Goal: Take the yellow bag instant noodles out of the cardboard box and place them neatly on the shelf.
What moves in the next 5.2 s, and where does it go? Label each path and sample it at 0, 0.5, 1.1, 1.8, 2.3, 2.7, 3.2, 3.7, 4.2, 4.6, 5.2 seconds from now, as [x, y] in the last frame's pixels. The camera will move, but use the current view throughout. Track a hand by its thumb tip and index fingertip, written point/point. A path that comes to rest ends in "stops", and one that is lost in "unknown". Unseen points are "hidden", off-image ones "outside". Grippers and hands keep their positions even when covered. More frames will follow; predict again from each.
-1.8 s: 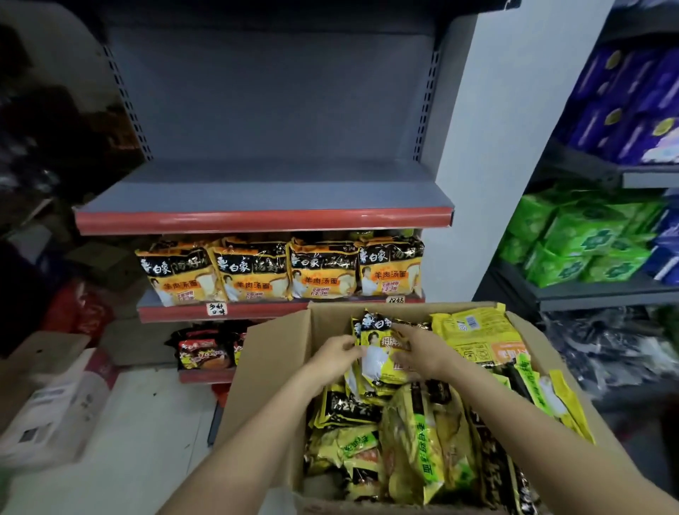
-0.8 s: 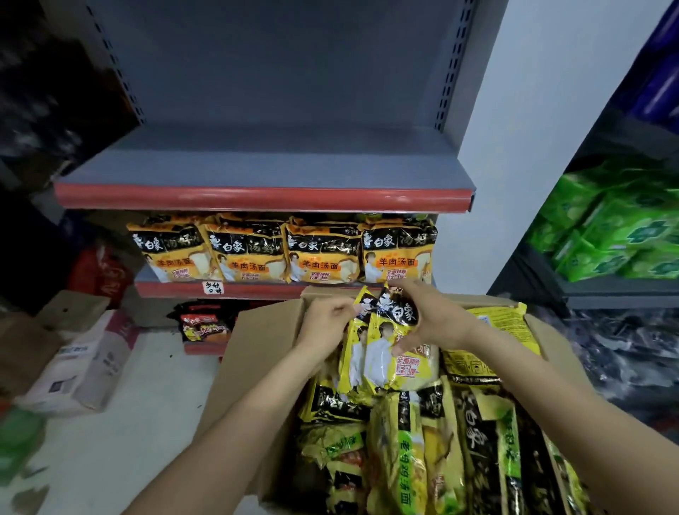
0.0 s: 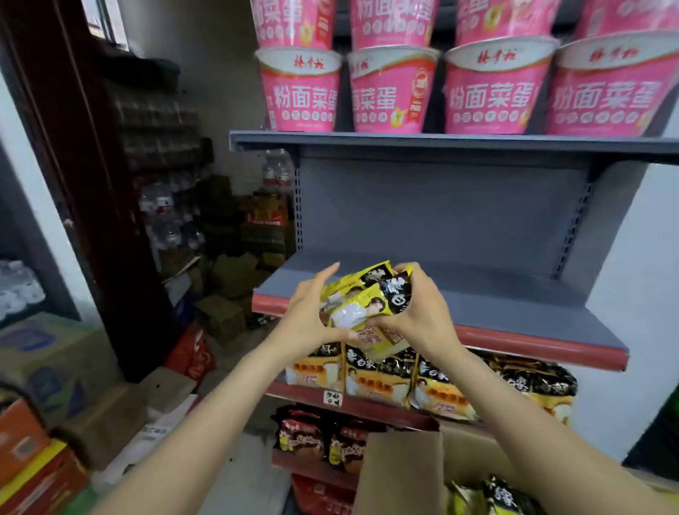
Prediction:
pair of yellow noodle bags: [368, 310] [306, 252] [320, 236] [322, 239] [314, 232] [314, 224] stops
yellow and black noodle bag: hidden hidden hidden hidden hidden hidden hidden outside outside [564, 486] outside
left hand: [364, 333]/[341, 261] [274, 240]/[259, 211] [292, 216]/[290, 203] [301, 220]/[294, 204] [292, 220]/[295, 212] [295, 266]/[297, 265] [407, 436]/[413, 431] [487, 498]/[478, 476] [494, 468]/[499, 463] [543, 434]/[554, 434] [545, 458]/[547, 452]
right hand: [365, 322]/[389, 277] [279, 236]/[315, 221] [311, 223]/[329, 211] [315, 225]/[332, 197] [306, 223]/[306, 213] [321, 279]/[319, 275] [448, 457]/[445, 453] [504, 510]/[489, 460] [531, 483]/[515, 451] [627, 499]/[620, 465] outside/[598, 481]

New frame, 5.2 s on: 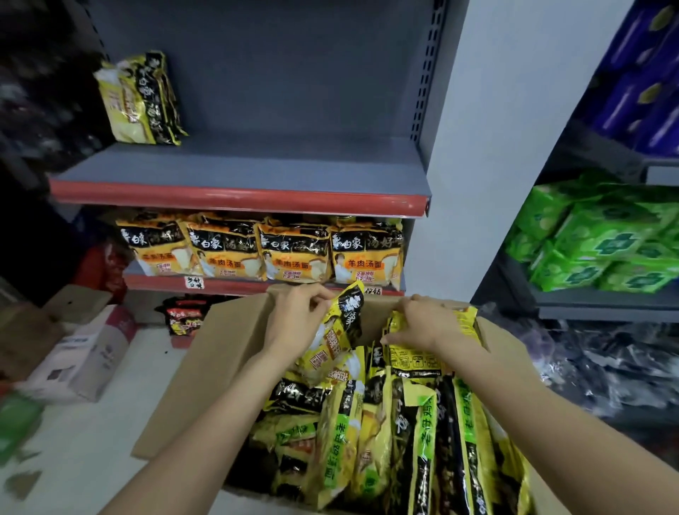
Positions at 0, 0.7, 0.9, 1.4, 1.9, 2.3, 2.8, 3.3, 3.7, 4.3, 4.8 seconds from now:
yellow and black noodle bag: [332, 332] [332, 329] [322, 305] [168, 240] outside [27, 106] [59, 116] [127, 124] [145, 135] [139, 115] [139, 115]
yellow and black noodle bag: [426, 346] [421, 342] [408, 308] [223, 205] [56, 104] [88, 83] [124, 112] [133, 88] [114, 79] stops
left hand: [329, 297]/[335, 293] [324, 294]/[331, 292] [302, 266]/[310, 264] [87, 180]/[105, 178] outside outside outside [43, 94]/[48, 88] [74, 101]/[79, 103] [57, 115]/[60, 106] [122, 258]/[130, 257]
right hand: [380, 338]/[396, 310] [402, 301]/[403, 308] [401, 271]/[405, 279] [249, 162]/[245, 167] [100, 67]/[87, 72] [128, 65]/[109, 63] [139, 92]/[136, 99] [139, 91]/[140, 95] [120, 103]/[149, 82] [108, 120]/[110, 107] [167, 288]/[173, 279]

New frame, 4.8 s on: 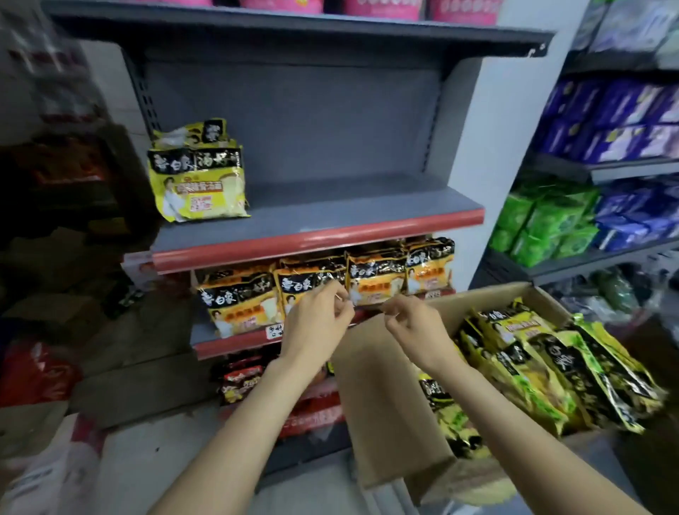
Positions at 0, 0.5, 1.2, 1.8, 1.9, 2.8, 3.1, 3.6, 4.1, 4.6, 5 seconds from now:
green-label yellow noodle bag: [578, 377] [578, 377] [585, 386] [528, 293] [487, 281] [181, 198] [189, 204] [204, 207] stops
green-label yellow noodle bag: [607, 366] [607, 366] [596, 365] [545, 285] [506, 266] [260, 198] [251, 201] [227, 176] [211, 172] [213, 172] [217, 180]
left hand: [349, 297]/[349, 296] [530, 357]/[527, 347] [582, 337]/[586, 340] [511, 239]/[516, 241] [467, 226]/[473, 228] [119, 149]/[123, 151] [123, 169]/[128, 166] [175, 167]/[162, 164] [188, 195]/[169, 155] [180, 179]/[166, 141] [169, 192]/[175, 157]
right hand: [386, 314]/[379, 308] [578, 383]/[570, 353] [626, 364]/[615, 344] [594, 276]/[577, 258] [556, 261]/[541, 244] [235, 153]/[222, 149] [211, 142]/[200, 149] [200, 195]/[207, 146] [203, 191]/[201, 137] [204, 180]/[205, 139] [215, 188]/[214, 150]

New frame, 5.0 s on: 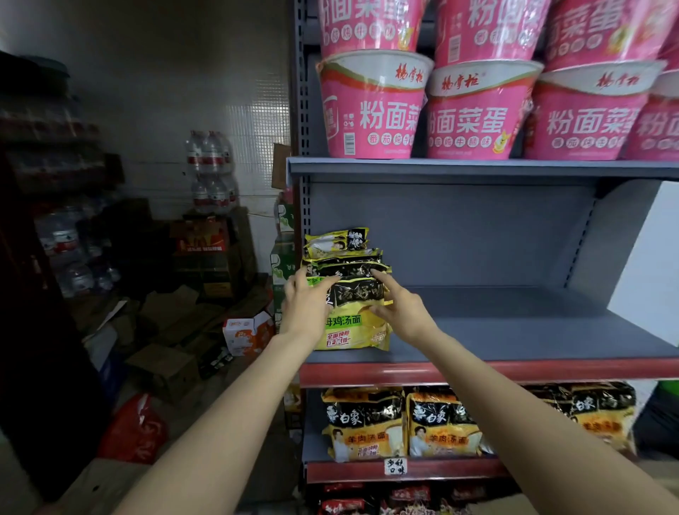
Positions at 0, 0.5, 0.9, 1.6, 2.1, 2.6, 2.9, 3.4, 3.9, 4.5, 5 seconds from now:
green-label yellow noodle bag: outside outside outside outside outside outside outside [561, 327] [491, 299] [474, 279] [445, 265]
green-label yellow noodle bag: outside outside outside outside outside outside outside [602, 313] [546, 294] [542, 273] [512, 262]
left hand: [324, 304]/[334, 270] [335, 299]/[334, 265] [374, 306]/[371, 290] outside outside outside outside [547, 300]/[540, 278] [477, 281]/[487, 254] [461, 278]/[462, 245] [426, 265]/[425, 244]
right hand: [370, 305]/[371, 266] [372, 293]/[380, 263] [403, 312]/[396, 298] outside outside outside outside [619, 302]/[613, 284] [569, 272]/[558, 259] [565, 261]/[557, 250] [532, 252]/[526, 242]

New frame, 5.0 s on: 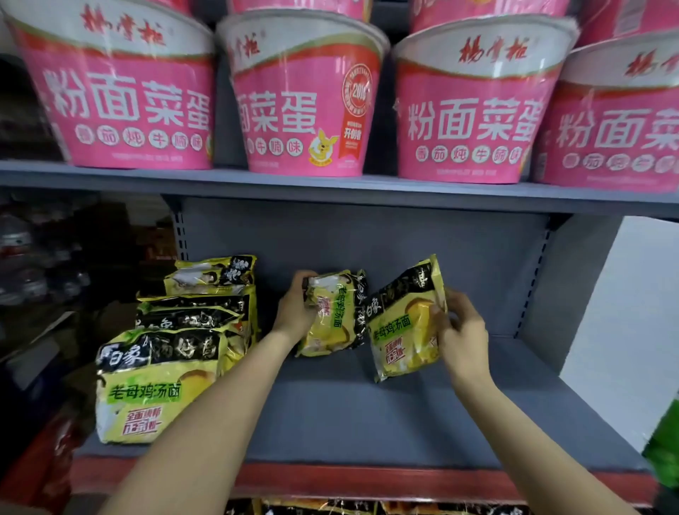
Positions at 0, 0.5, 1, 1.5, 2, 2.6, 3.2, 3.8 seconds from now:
green-label yellow noodle bag: [332, 312] [322, 299] [310, 275] stops
green-label yellow noodle bag: [406, 319] [366, 317] [347, 322] [324, 316] [319, 320] [304, 307] stops
left hand: [317, 308]/[318, 281] [309, 293]/[306, 272] [341, 333]/[322, 272] [308, 316]/[316, 267] [309, 317]/[313, 270] [331, 318]/[330, 303] outside outside
right hand: [437, 304]/[431, 290] [401, 305]/[396, 297] [376, 309]/[377, 306] [331, 315]/[340, 302] [329, 313]/[343, 302] [367, 335]/[359, 325] outside outside

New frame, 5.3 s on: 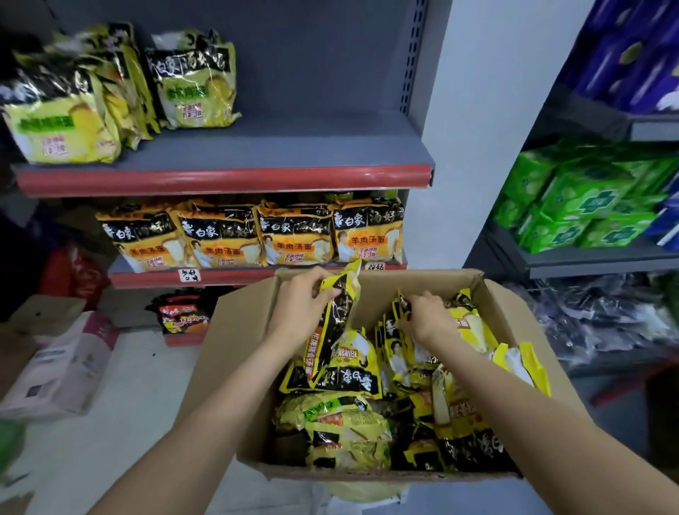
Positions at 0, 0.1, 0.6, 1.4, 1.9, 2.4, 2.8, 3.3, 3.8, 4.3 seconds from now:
yellow and black noodle bag: [331, 322] [331, 321] [300, 274] [11, 79] [20, 86] [31, 83] [97, 77] [159, 95] [165, 91] [143, 78]
yellow and black noodle bag: [451, 324] [450, 323] [385, 252] [162, 84] [167, 88] [183, 82] [173, 37] stops
left hand: [340, 285]/[337, 281] [340, 284]/[337, 278] [287, 224]/[287, 221] outside outside/[3, 36] [12, 40]/[8, 30] [62, 27]/[62, 17] [155, 106]/[149, 38] [146, 118]/[152, 68] [150, 69]/[149, 45]
right hand: [400, 319]/[407, 297] [411, 310]/[413, 304] [380, 228]/[392, 215] [169, 69]/[162, 37] [154, 101]/[169, 62] [172, 112]/[192, 81] [140, 81]/[145, 65] [181, 101]/[211, 86] [186, 122]/[209, 58] [179, 88]/[183, 63]

